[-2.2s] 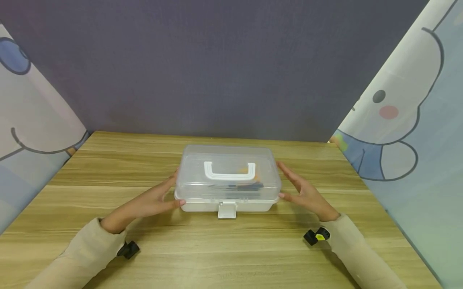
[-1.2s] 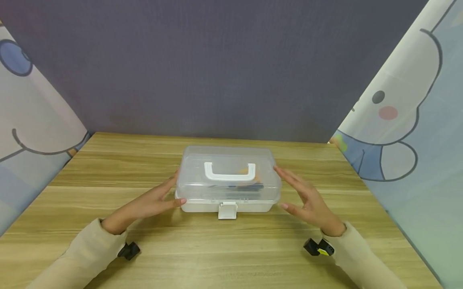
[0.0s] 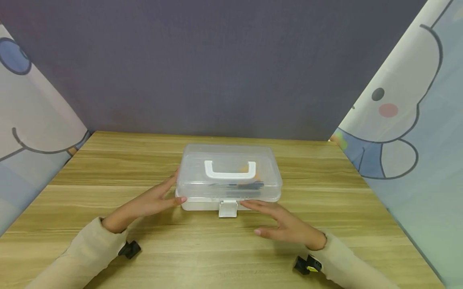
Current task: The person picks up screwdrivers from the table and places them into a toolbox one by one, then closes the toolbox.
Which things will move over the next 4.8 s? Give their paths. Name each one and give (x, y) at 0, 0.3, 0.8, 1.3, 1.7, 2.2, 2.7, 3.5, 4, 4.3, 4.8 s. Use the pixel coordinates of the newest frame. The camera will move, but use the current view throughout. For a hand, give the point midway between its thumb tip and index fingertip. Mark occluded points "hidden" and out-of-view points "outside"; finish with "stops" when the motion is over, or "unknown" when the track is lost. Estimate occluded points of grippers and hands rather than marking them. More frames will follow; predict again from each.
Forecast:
right hand: (248, 222) (245, 225) (242, 229) (241, 230) (238, 231) (239, 228) (239, 228) (239, 228) (238, 218) (240, 212) (238, 209)

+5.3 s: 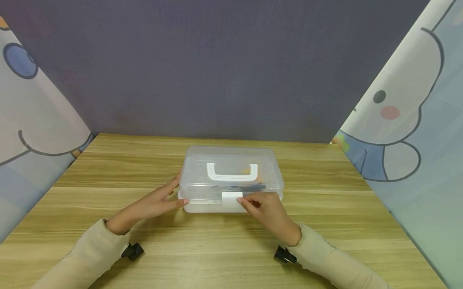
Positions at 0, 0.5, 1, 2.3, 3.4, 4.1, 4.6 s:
right hand: (239, 209) (239, 210) (241, 215) (230, 207) (234, 199) stops

